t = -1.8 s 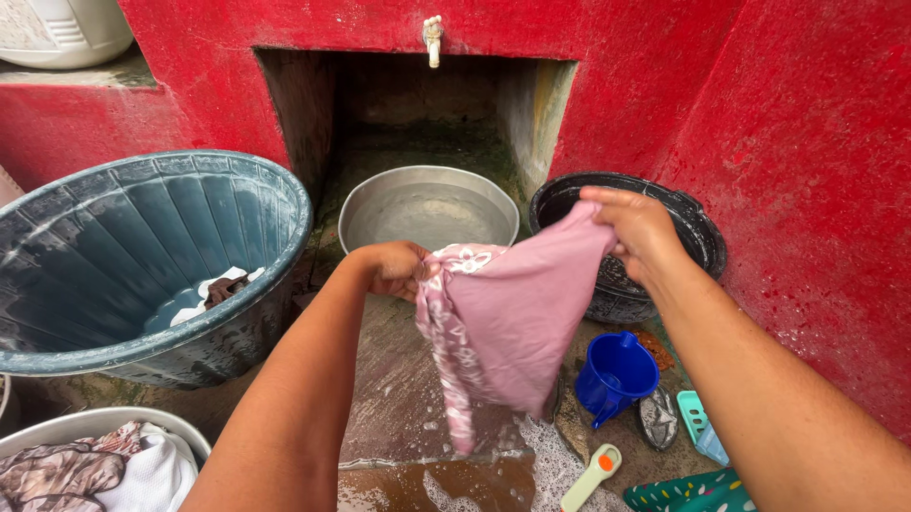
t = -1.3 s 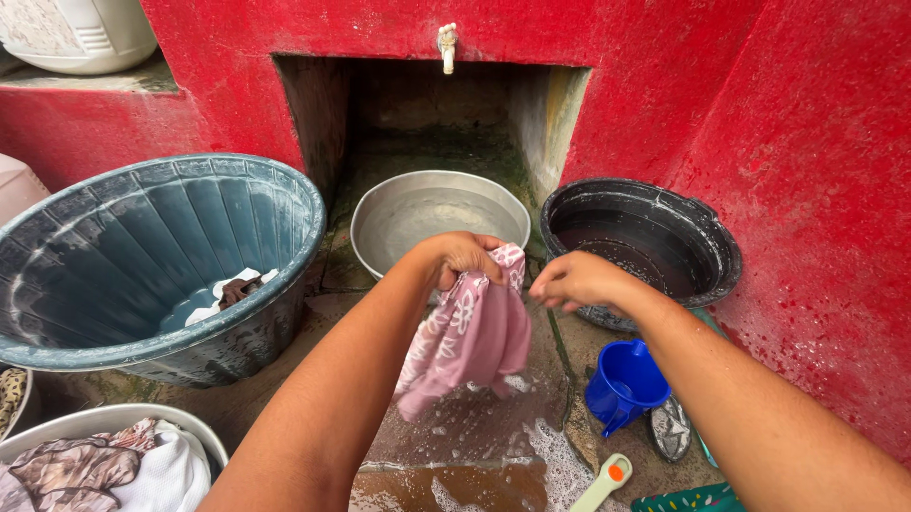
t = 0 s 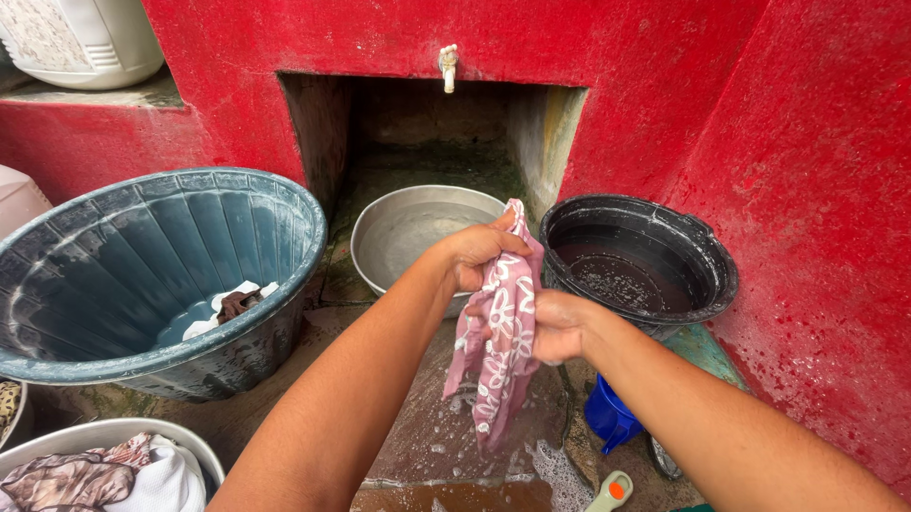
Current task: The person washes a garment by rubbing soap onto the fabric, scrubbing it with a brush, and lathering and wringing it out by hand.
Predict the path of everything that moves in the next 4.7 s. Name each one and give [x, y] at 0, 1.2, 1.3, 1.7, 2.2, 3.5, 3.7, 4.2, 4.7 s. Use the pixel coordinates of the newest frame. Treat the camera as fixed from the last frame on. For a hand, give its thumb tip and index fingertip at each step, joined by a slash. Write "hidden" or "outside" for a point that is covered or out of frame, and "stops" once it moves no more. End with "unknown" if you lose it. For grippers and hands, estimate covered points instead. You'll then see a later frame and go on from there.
pink floral child's shirt: [501, 327] [510, 309] [506, 308] [495, 331] [563, 329] [529, 305] [519, 341] [498, 390] [488, 448]
left hand: [526, 252]/[521, 209] [466, 237]/[463, 228] [484, 233]/[479, 221] [549, 251]/[533, 235] [516, 321]/[524, 308] [509, 217]/[493, 213] [513, 239]/[495, 233] [492, 344]/[473, 347] [468, 361]/[443, 334]
right hand: [488, 299]/[473, 313] [586, 239]/[586, 217] [592, 252]/[592, 235] [530, 269]/[533, 250] [539, 233]/[545, 226] [583, 212]/[592, 210] [570, 229]/[583, 232] [520, 352]/[517, 368] [512, 368]/[537, 344]

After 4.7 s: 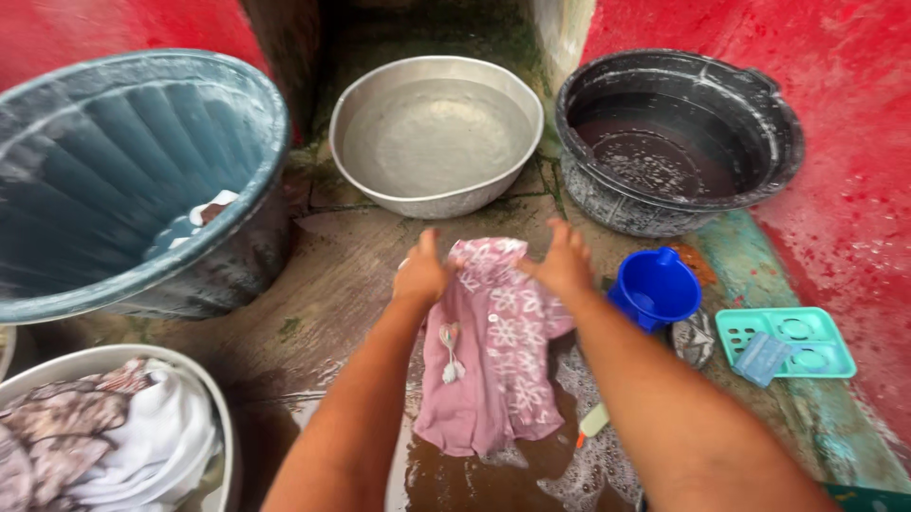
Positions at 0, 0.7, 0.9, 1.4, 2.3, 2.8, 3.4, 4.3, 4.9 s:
pink floral child's shirt: [487, 353] [476, 345] [476, 341] [482, 336] [480, 329] [475, 336] [471, 343] stops
pale green scrub brush with orange dot: [594, 421] [594, 421] [594, 421] [594, 421] [594, 421] [611, 369] [595, 349] [445, 272] [454, 281]
left hand: [462, 262]/[432, 233] [454, 437]/[448, 420] [450, 417]/[451, 413] [481, 391]/[474, 390] [416, 386]/[407, 386] [462, 387]/[458, 386] [463, 400]/[461, 395] [468, 392]/[453, 344] [461, 393]/[456, 344]
right hand: [514, 268]/[542, 238] [491, 420]/[483, 401] [497, 410]/[487, 404] [476, 399]/[474, 390] [486, 393]/[483, 386] [557, 365]/[574, 360] [576, 357]/[596, 361] [471, 299]/[488, 294] [480, 309]/[494, 294]

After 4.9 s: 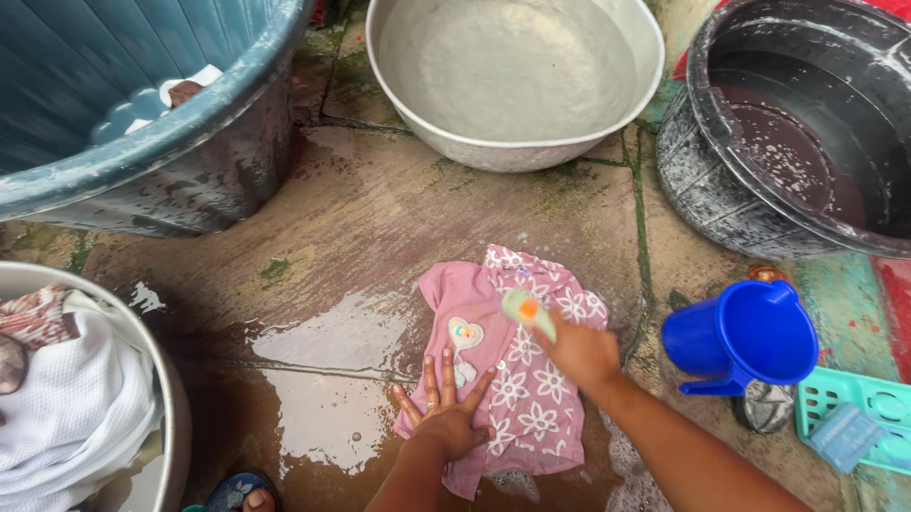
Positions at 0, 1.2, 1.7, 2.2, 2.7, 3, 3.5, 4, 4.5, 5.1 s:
pale green scrub brush with orange dot: [531, 313] [510, 339] [511, 358] [504, 356] [538, 299] [507, 355] [497, 352] [494, 331] [499, 282] [467, 308]
right hand: [533, 331]/[551, 311] [518, 363]/[526, 335] [517, 375]/[529, 360] [516, 372]/[526, 351] [539, 321]/[553, 307] [522, 367]/[532, 349] [509, 371]/[517, 350] [501, 355]/[512, 338] [494, 291]/[506, 295] [472, 329]/[488, 314]

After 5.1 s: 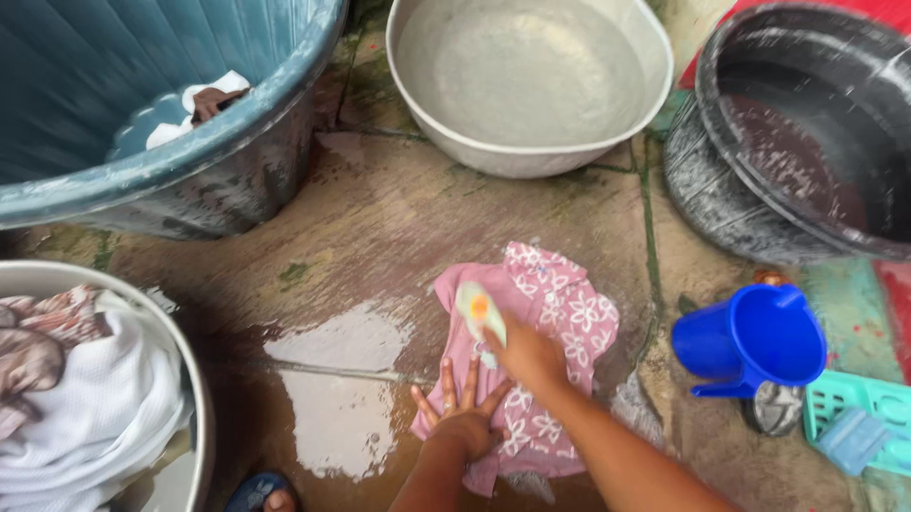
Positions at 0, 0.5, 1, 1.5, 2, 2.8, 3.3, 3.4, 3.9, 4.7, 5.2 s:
pale green scrub brush with orange dot: [483, 313] [477, 348] [482, 348] [492, 340] [507, 319] [495, 334] [504, 342] [496, 334] [491, 319] [501, 304] [541, 284]
right hand: [486, 334]/[501, 320] [476, 366]/[499, 364] [478, 363]/[499, 364] [491, 358]/[512, 363] [499, 340]/[513, 328] [501, 350]/[522, 344] [501, 356]/[526, 353] [502, 348]/[525, 341] [489, 342]/[502, 329] [503, 322]/[521, 313] [537, 304]/[552, 304]

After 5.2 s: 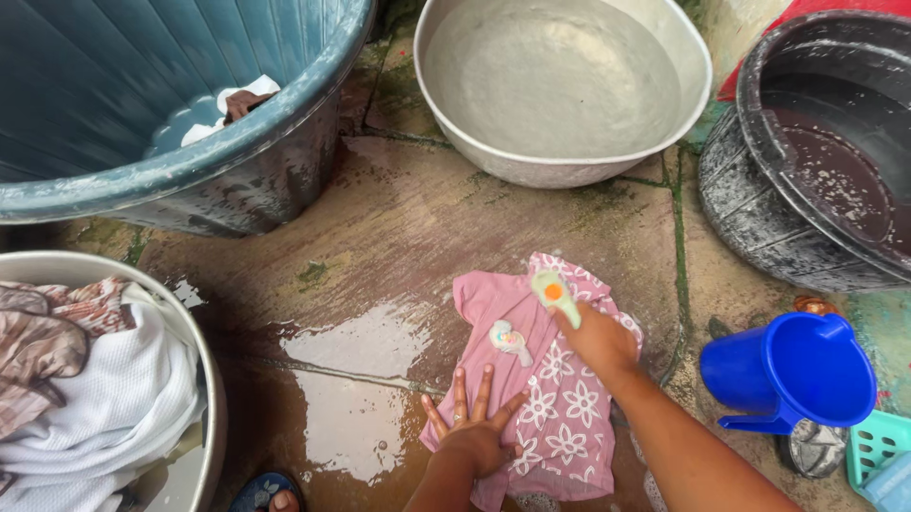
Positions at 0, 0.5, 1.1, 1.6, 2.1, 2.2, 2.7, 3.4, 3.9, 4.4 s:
pale green scrub brush with orange dot: [555, 296] [550, 319] [538, 345] [587, 313] [535, 373] [557, 356] [603, 337] [617, 323] [557, 368] [607, 325]
right hand: [550, 316]/[566, 317] [548, 342]/[565, 338] [549, 352]/[567, 341] [576, 332]/[594, 327] [554, 384]/[569, 374] [564, 374]/[579, 366] [603, 361]/[618, 360] [613, 347]/[617, 327] [589, 376]/[583, 355] [609, 355]/[617, 340]

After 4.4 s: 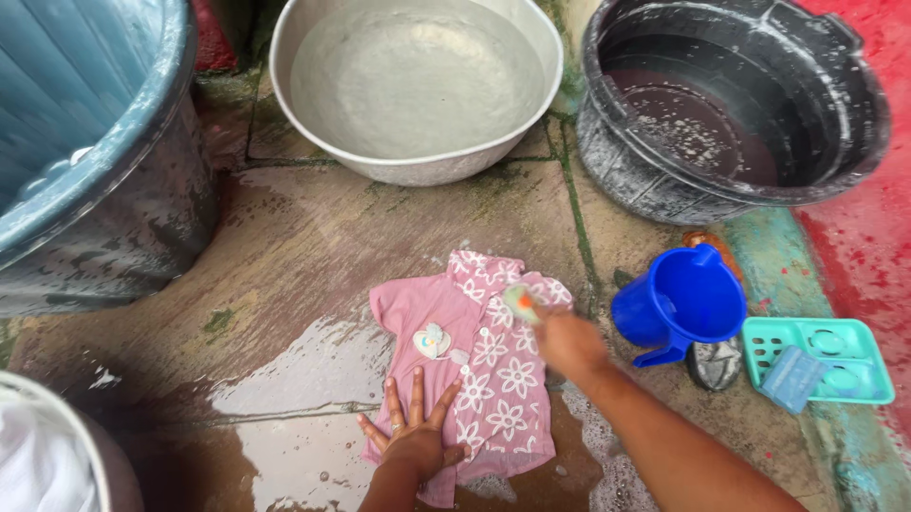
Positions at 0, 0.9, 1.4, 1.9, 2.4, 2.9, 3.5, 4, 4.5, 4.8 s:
pale green scrub brush with orange dot: [524, 304] [539, 310] [497, 348] [493, 360] [536, 300] [487, 383] [543, 342] [534, 356] [439, 332] [427, 336]
right hand: [531, 333]/[536, 316] [542, 339]/[534, 309] [523, 357]/[507, 334] [524, 363]/[499, 338] [538, 329]/[532, 306] [511, 379]/[511, 371] [548, 382]/[540, 363] [541, 391]/[529, 359] [447, 359]/[437, 336] [432, 366]/[416, 341]

